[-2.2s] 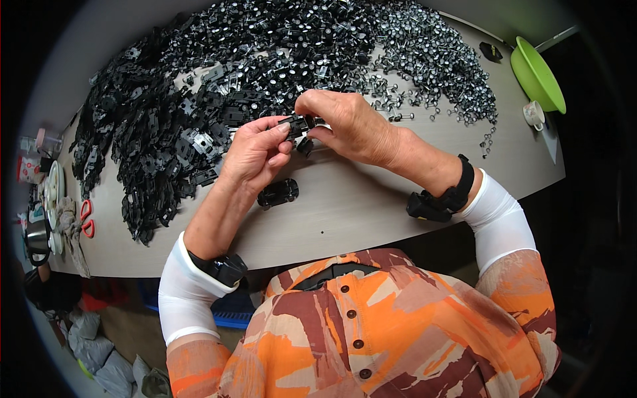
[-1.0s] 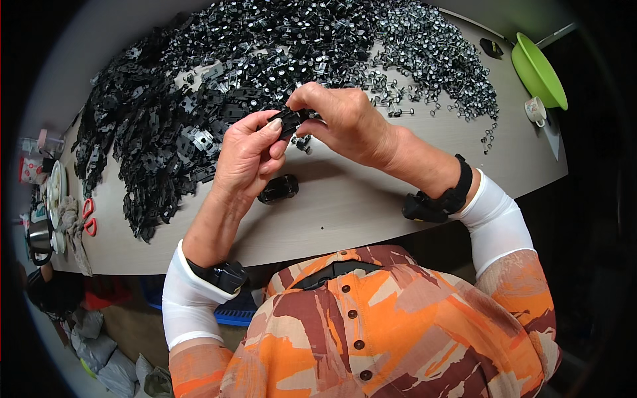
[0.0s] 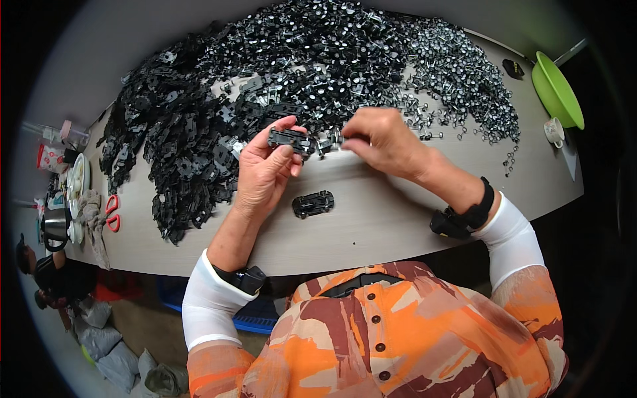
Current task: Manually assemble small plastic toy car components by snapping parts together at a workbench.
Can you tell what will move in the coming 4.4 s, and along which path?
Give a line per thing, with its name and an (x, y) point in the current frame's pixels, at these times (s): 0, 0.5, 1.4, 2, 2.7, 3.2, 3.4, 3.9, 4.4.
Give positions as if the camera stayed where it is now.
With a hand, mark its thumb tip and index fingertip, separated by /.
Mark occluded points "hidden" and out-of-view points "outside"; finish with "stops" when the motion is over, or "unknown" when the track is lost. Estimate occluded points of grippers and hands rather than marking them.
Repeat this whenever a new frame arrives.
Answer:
black toy car chassis: (290, 140) (300, 147) (298, 160) (312, 206) stops
black toy car chassis: hidden hidden hidden (272, 142) (296, 136) (313, 150) (320, 148) (289, 140) (294, 147)
left hand: (290, 144)/(291, 116) (310, 160)/(301, 122) (253, 142)/(254, 137) (270, 152)/(274, 139) (290, 137)/(307, 121) (307, 156)/(339, 133) (318, 160)/(327, 114) (287, 134)/(289, 128) (292, 145)/(294, 140)
right hand: (345, 149)/(346, 142) (317, 149)/(325, 146) (309, 156)/(314, 158) (334, 164)/(333, 160) (418, 112)/(415, 123) (333, 154)/(328, 161) (334, 150)/(333, 158) (434, 126)/(431, 118) (414, 135)/(417, 133)

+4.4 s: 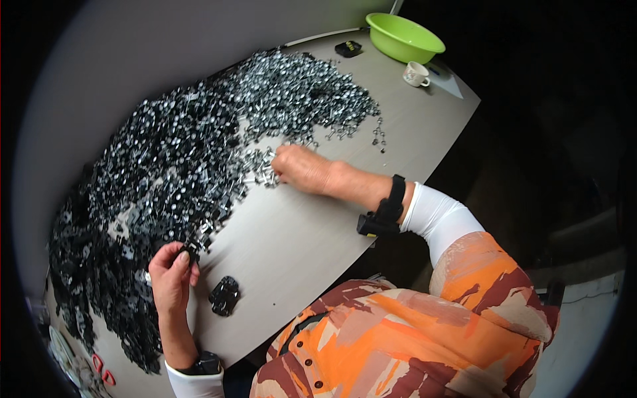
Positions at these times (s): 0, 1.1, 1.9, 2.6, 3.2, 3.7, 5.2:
black toy car chassis: (188, 253) (192, 244) (191, 250) (183, 255) (190, 248) (161, 244) (166, 246)
left hand: (185, 253)/(185, 247) (193, 245)/(194, 235) (192, 251)/(192, 243) (182, 255)/(188, 250) (187, 248)/(195, 242) (161, 246)/(159, 229) (161, 247)/(163, 226)
right hand: (281, 178)/(283, 174) (247, 217)/(223, 214) (240, 237)/(233, 224) (193, 252)/(193, 244) (202, 247)/(179, 239) (181, 241)/(167, 226) (220, 229)/(220, 227)

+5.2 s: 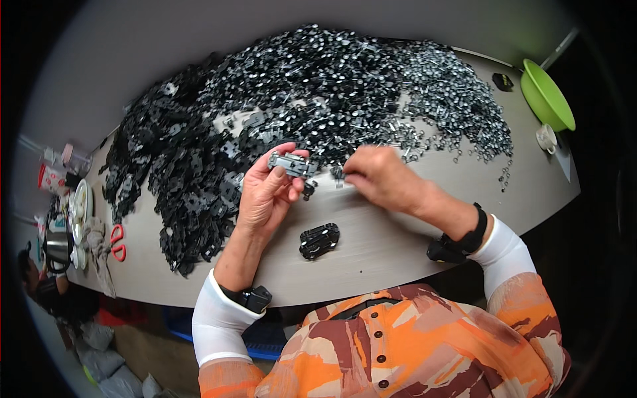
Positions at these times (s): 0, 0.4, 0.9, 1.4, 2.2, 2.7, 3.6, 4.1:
black toy car chassis: (290, 164) (295, 166) (294, 169) (291, 169) (306, 170) (345, 214) stops
black toy car chassis: hidden hidden hidden hidden hidden hidden (267, 190) (277, 160)
left hand: (282, 162)/(291, 144) (296, 173)/(293, 144) (307, 181)/(292, 143) (300, 179)/(291, 139) (288, 163)/(286, 147) (244, 179)/(245, 172) (277, 198)/(269, 182) (280, 169)/(269, 146)
right hand: (350, 177)/(350, 175) (306, 163)/(313, 161) (308, 170)/(312, 166) (312, 171)/(310, 166) (319, 166)/(316, 167) (309, 182)/(305, 185) (302, 166)/(300, 170) (302, 145)/(293, 155)

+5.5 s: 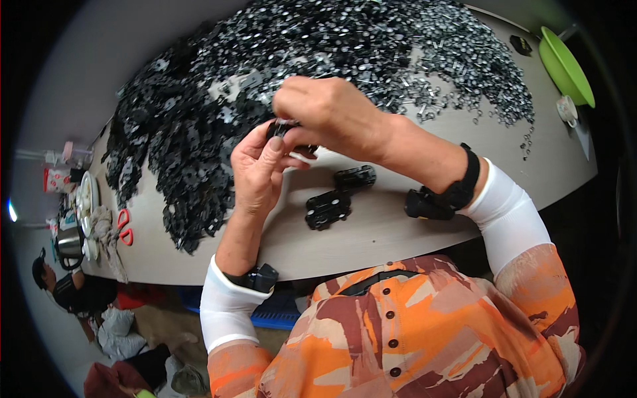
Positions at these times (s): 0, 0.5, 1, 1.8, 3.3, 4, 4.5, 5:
black toy car chassis: (290, 133) (279, 135) (297, 137) (298, 140) (307, 174) (316, 181) stops
toy motor with wheel axle: hidden hidden (390, 109) (357, 147) (357, 147) (372, 140) (376, 134) hidden
left hand: (282, 137)/(290, 118) (264, 128)/(270, 126) (289, 137)/(279, 138) (292, 139)/(291, 129) (313, 172)/(309, 160) (244, 143)/(234, 141) (245, 139)/(235, 136) (283, 116)/(280, 118)
right hand: (291, 134)/(296, 115) (378, 113)/(378, 111) (389, 120)/(398, 105) (414, 118)/(429, 108) (370, 124)/(367, 121) (384, 138)/(381, 132) (384, 137)/(387, 132) (322, 133)/(316, 126)

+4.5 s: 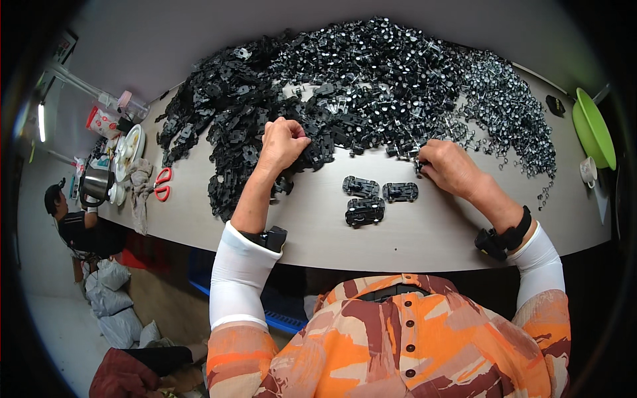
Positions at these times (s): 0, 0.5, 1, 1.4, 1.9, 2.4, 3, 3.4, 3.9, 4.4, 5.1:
black toy car chassis: hidden (358, 142) (356, 129) (355, 133) (357, 134) (355, 134) (346, 125) (350, 130) (350, 126) (338, 138) (365, 143)
left hand: (307, 142)/(299, 137) (349, 130)/(346, 130) (349, 131)/(346, 103) (353, 140)/(347, 110) (358, 146)/(355, 114) (356, 140)/(350, 111) (355, 138)/(341, 106) (358, 141)/(346, 105) (357, 136)/(348, 104) (331, 123)/(338, 124) (351, 138)/(344, 138)
right hand: (425, 169)/(428, 165) (377, 152)/(373, 145) (375, 141)/(371, 141) (368, 129)/(370, 123) (370, 144)/(371, 135) (363, 132)/(365, 129) (359, 124)/(361, 123) (364, 130)/(365, 128) (356, 128)/(364, 126) (437, 114)/(437, 115) (379, 149)/(373, 128)

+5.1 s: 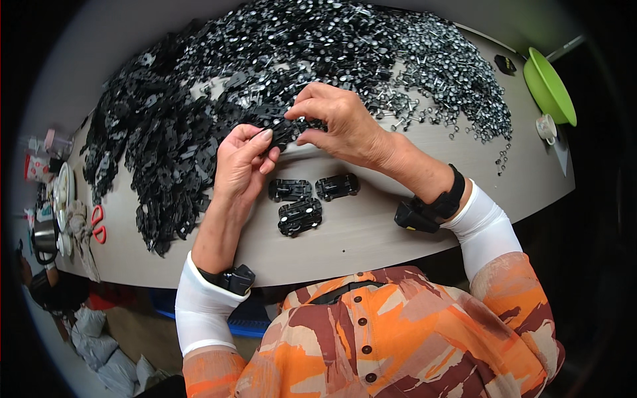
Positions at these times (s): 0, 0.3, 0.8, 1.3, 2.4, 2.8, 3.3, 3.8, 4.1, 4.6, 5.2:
black toy car chassis: (286, 133) (287, 133) (289, 135) (293, 181) (291, 190) stops
black toy car chassis: hidden hidden hidden hidden (280, 132) (296, 129) (277, 126) (266, 125) (270, 127) (270, 126) (282, 128)
left hand: (268, 132)/(260, 133) (271, 132)/(265, 133) (269, 130)/(267, 131) (195, 157)/(205, 139) (277, 137)/(277, 134) (286, 137)/(289, 126) (274, 127)/(275, 109) (263, 123)/(267, 107) (273, 129)/(276, 112) (275, 132)/(274, 109) (292, 141)/(274, 97)
right hand: (302, 138)/(290, 116) (298, 141)/(283, 121) (295, 143)/(277, 120) (314, 175)/(301, 156) (329, 116)/(326, 109) (319, 125)/(318, 118) (320, 123)/(309, 112) (359, 132)/(355, 122) (366, 124)/(362, 119) (372, 123)/(365, 122) (296, 121)/(299, 119)

